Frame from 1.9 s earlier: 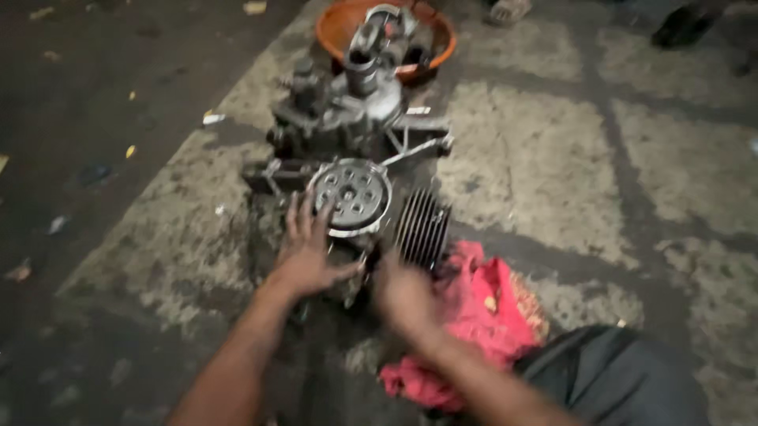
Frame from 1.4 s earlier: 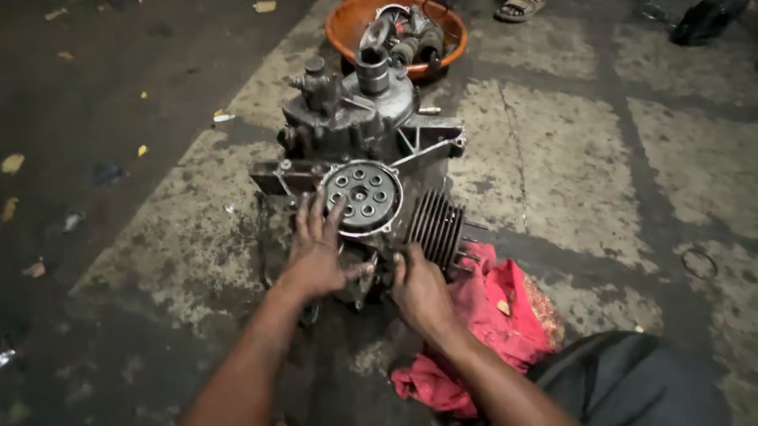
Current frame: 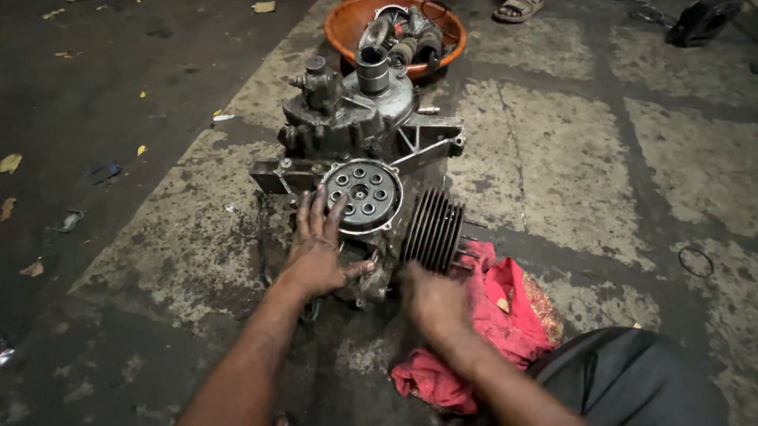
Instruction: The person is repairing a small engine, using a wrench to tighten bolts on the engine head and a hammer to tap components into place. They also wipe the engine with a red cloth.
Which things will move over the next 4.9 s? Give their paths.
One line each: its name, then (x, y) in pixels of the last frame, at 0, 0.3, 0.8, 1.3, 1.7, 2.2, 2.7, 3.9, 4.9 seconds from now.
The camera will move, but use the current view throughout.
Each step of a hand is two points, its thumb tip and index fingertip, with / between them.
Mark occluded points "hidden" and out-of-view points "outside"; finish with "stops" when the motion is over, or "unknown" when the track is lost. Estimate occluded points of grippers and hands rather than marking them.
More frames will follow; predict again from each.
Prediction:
small flat metal scraper: (404, 275) (399, 263) (403, 279) hidden hidden hidden (401, 253) (397, 255) (398, 260)
right hand: (410, 282)/(412, 279) (408, 280)/(408, 274) (417, 281)/(415, 276) (410, 262)/(413, 255) (409, 256)/(419, 266) (401, 280)/(402, 284) (408, 259)/(412, 262) (409, 270)/(405, 265) (418, 306)/(418, 306)

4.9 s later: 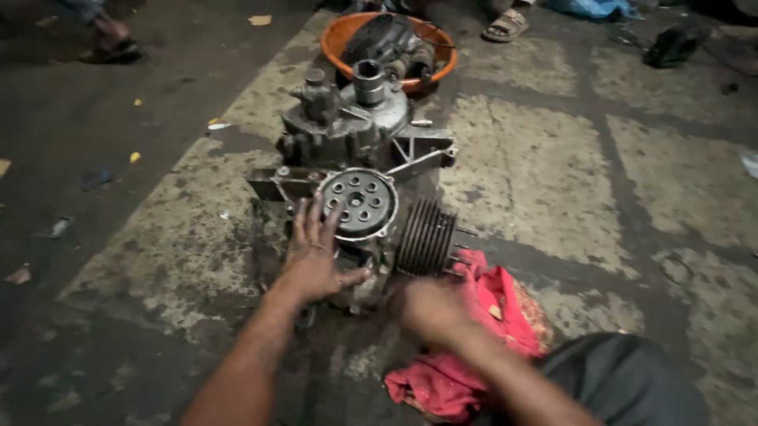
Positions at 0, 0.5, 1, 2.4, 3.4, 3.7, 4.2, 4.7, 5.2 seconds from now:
green-handled screwdriver: hidden hidden hidden (400, 291) (400, 291) (400, 291) (400, 291) (402, 314) (389, 349)
small flat metal scraper: (391, 265) (392, 267) (391, 245) (418, 185) (433, 214) (443, 211) (392, 353) (388, 358) (388, 358)
left hand: (367, 279)/(339, 200) (365, 276)/(334, 199) (364, 276)/(333, 199) (366, 276)/(336, 200) (367, 278)/(336, 201) (364, 278)/(335, 202) (363, 281)/(335, 202) (359, 290)/(337, 200) (352, 288)/(332, 196)
right hand: (410, 310)/(410, 310) (398, 276)/(396, 270) (397, 269)/(396, 245) (414, 190)/(419, 175) (406, 231)/(403, 213) (417, 235)/(413, 233) (407, 366)/(380, 340) (413, 321)/(409, 303) (406, 363)/(407, 347)

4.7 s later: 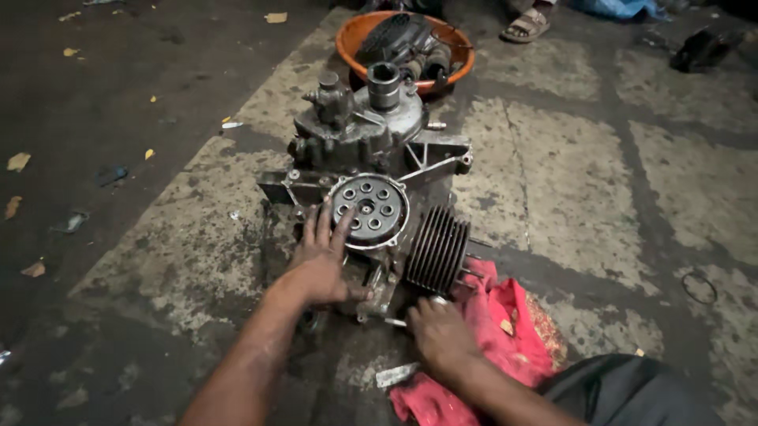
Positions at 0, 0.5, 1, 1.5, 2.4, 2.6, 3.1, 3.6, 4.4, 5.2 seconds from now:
green-handled screwdriver: (410, 325) (395, 361) (467, 277) (448, 137) (422, 141) (428, 126) (438, 156) (458, 147) (427, 172) (426, 146)
right hand: (420, 332)/(417, 313) (412, 375)/(414, 358) (481, 260)/(470, 233) (456, 95)/(450, 113) (433, 113)/(409, 137) (423, 124)/(425, 108) (477, 125)/(446, 140) (484, 112)/(468, 114) (423, 140)/(436, 147) (420, 125)/(441, 112)

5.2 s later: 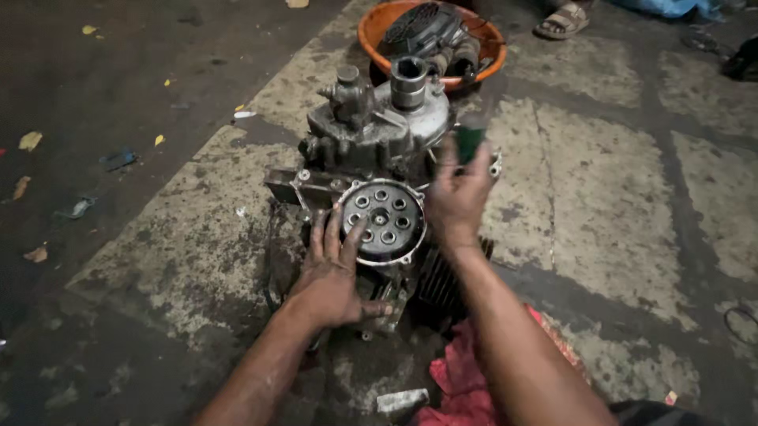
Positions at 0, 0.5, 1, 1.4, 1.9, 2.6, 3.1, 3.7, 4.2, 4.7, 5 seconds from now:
green-handled screwdriver: (459, 160) (450, 182) (445, 175) (461, 167) (490, 131) (462, 163) (448, 159) (493, 160) (473, 196) (454, 207) (463, 199)
right hand: (454, 136)/(478, 121) (439, 158)/(450, 148) (434, 166)/(440, 147) (450, 153)/(450, 144) (487, 106)/(496, 97) (456, 140)/(465, 131) (437, 155)/(444, 146) (519, 130)/(496, 146) (461, 170)/(454, 186) (425, 188)/(429, 190) (434, 186)/(440, 186)

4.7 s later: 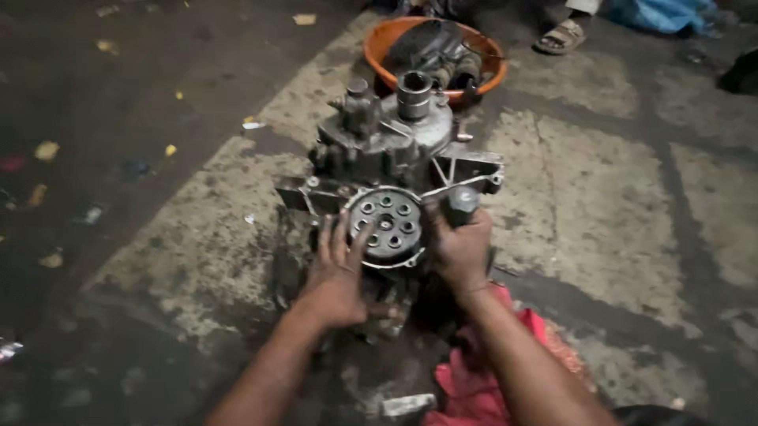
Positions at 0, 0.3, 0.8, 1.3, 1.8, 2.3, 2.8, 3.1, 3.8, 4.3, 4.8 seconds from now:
green-handled screwdriver: (457, 213) (466, 205) (463, 199) (514, 180) (559, 170) (475, 182) (539, 180) (509, 171) (502, 178) (537, 191) (507, 189)
right hand: (429, 194)/(433, 197) (437, 193)/(443, 193) (442, 184)/(444, 195) (511, 145)/(502, 154) (602, 124)/(579, 145) (451, 164)/(457, 175) (516, 169)/(521, 173) (490, 156)/(498, 163) (501, 167)/(492, 179) (539, 175)/(521, 189) (492, 175)/(487, 184)

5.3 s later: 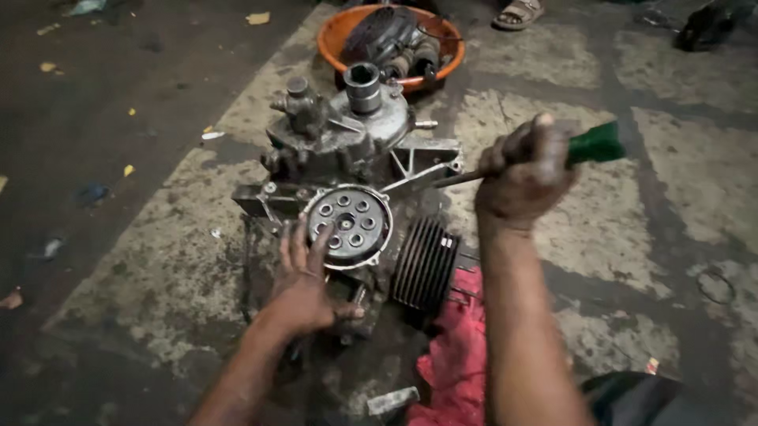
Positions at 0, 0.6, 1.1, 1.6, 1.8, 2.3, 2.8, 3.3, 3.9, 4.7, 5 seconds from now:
green-handled screwdriver: (539, 160) (456, 161) (477, 149) (434, 344) (475, 236) (521, 167) (441, 175) (470, 143) (454, 169) (568, 363) (568, 363)
left hand: (359, 316)/(329, 218) (358, 310)/(327, 218) (340, 314)/(334, 220) (333, 303)/(331, 217) (342, 308)/(332, 216) (350, 327)/(337, 223) (361, 310)/(328, 219) (361, 308)/(328, 221) (358, 307)/(331, 216) (352, 304)/(327, 214) (344, 305)/(326, 215)
right hand: (543, 143)/(528, 166) (437, 158)/(443, 163) (449, 139)/(454, 164) (438, 369)/(424, 344) (459, 247)/(455, 222) (592, 96)/(567, 136) (447, 144)/(436, 169) (496, 99)/(483, 129) (462, 146)/(453, 171) (406, 419)/(396, 392) (412, 389)/(409, 383)

